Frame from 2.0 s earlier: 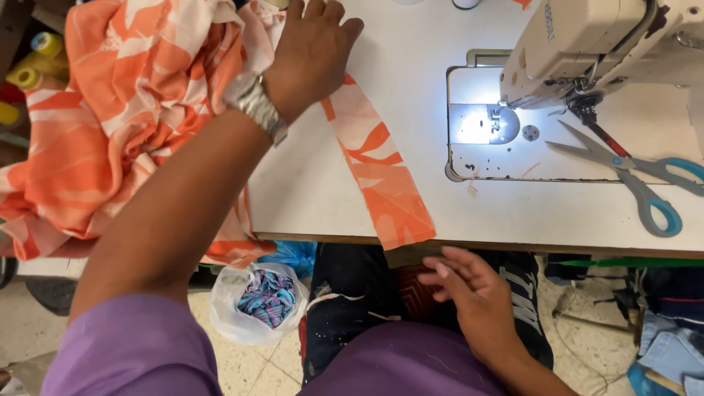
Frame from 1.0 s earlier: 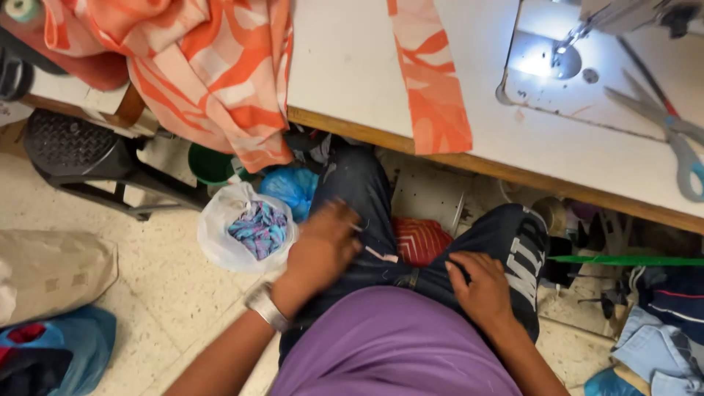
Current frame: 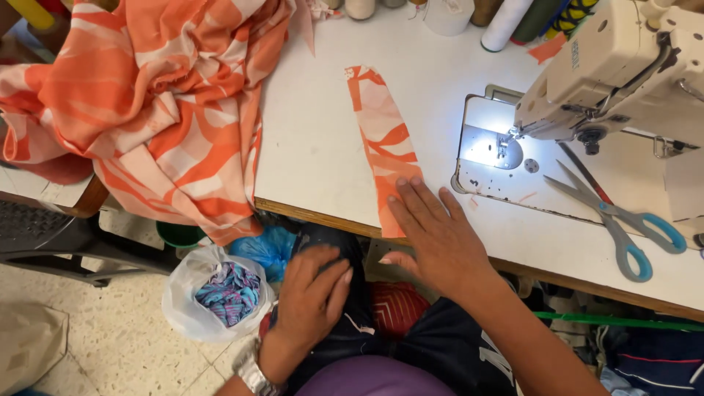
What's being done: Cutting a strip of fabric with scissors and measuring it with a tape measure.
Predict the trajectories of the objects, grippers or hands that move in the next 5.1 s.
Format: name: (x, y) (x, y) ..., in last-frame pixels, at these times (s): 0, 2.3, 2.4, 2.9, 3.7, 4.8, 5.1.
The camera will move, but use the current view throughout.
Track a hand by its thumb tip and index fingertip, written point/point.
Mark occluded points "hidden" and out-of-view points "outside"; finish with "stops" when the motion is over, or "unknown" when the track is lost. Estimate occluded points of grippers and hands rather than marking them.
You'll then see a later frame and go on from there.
pink tape measure: hidden (531, 378) outside (328, 391) (375, 392) (550, 325) (533, 326)
left hand: (348, 269)/(347, 258) outside outside (311, 325)/(297, 329) (451, 304)/(454, 302) (438, 266)/(432, 243) (440, 268)/(437, 243)
right hand: (383, 259)/(392, 198) outside/(590, 378) (590, 377)/(573, 385) (555, 377)/(543, 370) (473, 322)/(467, 311) (456, 216)/(446, 210) (454, 214)/(445, 212)

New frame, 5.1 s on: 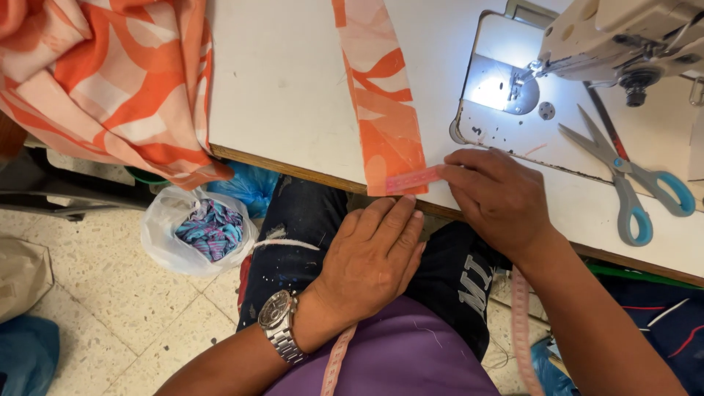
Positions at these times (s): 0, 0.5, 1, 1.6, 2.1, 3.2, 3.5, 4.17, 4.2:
pink tape measure: (520, 303) (520, 315) (530, 317) (527, 318) (526, 319) (525, 318) (524, 317) (517, 313) (517, 313)
left hand: (426, 240)/(425, 212) (429, 243)/(425, 214) (440, 255)/(435, 223) (436, 256)/(432, 224) (431, 245)/(429, 213) (428, 241)/(428, 205) stops
right hand: (448, 172)/(438, 170) (448, 177)/(439, 177) (449, 172)/(437, 176) (445, 172)/(436, 177) (444, 173)/(433, 177) (441, 178)/(432, 179) (441, 178)/(434, 181) stops

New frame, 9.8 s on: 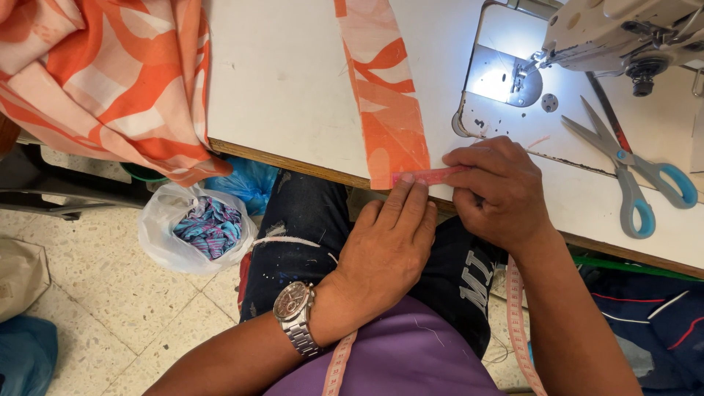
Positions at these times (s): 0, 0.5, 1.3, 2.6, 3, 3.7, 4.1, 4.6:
orange patterned fabric strip: (384, 85) (384, 85) (384, 85) (384, 85) (377, 87) (381, 98) stops
pink tape measure: (515, 303) (513, 302) (513, 301) (462, 336) stops
gray and blue scissors: (623, 158) (623, 158) (623, 158) (623, 158) (617, 164) (621, 188) (487, 297) (429, 293)
left hand: (434, 226)/(434, 202) (434, 228)/(433, 203) (434, 229)/(432, 204) (364, 209)/(363, 195) (367, 193)/(372, 196) (379, 199)/(383, 203) stops
right hand: (463, 173)/(447, 183) (463, 173)/(446, 183) (462, 173)/(446, 183) (515, 272)/(508, 254) (626, 205)/(641, 182) (653, 235)/(660, 198) (492, 362)/(483, 292) (439, 350)/(427, 298)

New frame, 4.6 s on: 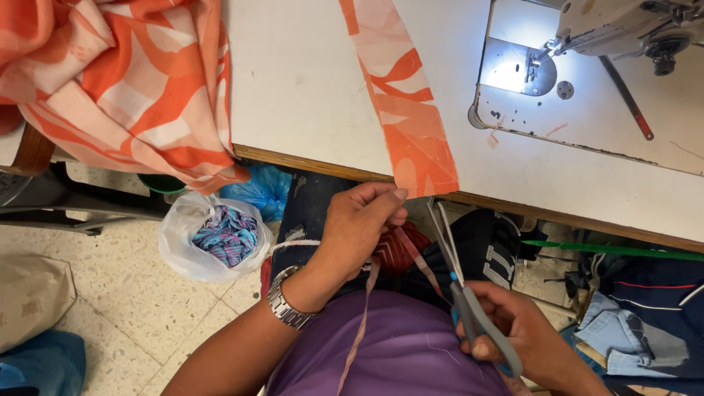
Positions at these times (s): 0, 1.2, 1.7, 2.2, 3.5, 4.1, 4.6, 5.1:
gray and blue scissors: (458, 280) (422, 250) (416, 239) stops
left hand: (403, 192)/(406, 197) (398, 193)/(404, 201) (401, 189)/(405, 200) (398, 191)/(403, 202) (403, 195)/(405, 210) stops
right hand: (471, 337)/(453, 288) (425, 314)/(419, 263) (427, 300)/(414, 258) (415, 299)/(411, 254) (410, 298)/(411, 244) (408, 299)/(411, 241) (405, 300)/(407, 244) (404, 300)/(407, 247)

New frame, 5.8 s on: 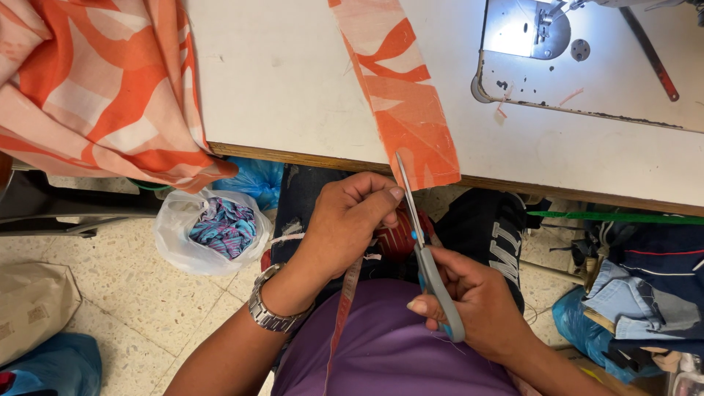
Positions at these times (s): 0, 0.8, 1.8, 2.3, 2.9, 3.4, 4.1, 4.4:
gray and blue scissors: (418, 238) (419, 236) (420, 230) (421, 222) (424, 219) (420, 213) (415, 200) (413, 202)
right hand: (411, 307)/(414, 249) (412, 302)/(412, 248) (414, 297)/(416, 244) (417, 289)/(416, 236) (420, 285)/(419, 235) (418, 279)/(416, 230) (411, 267)/(405, 224) (409, 269)/(405, 224)

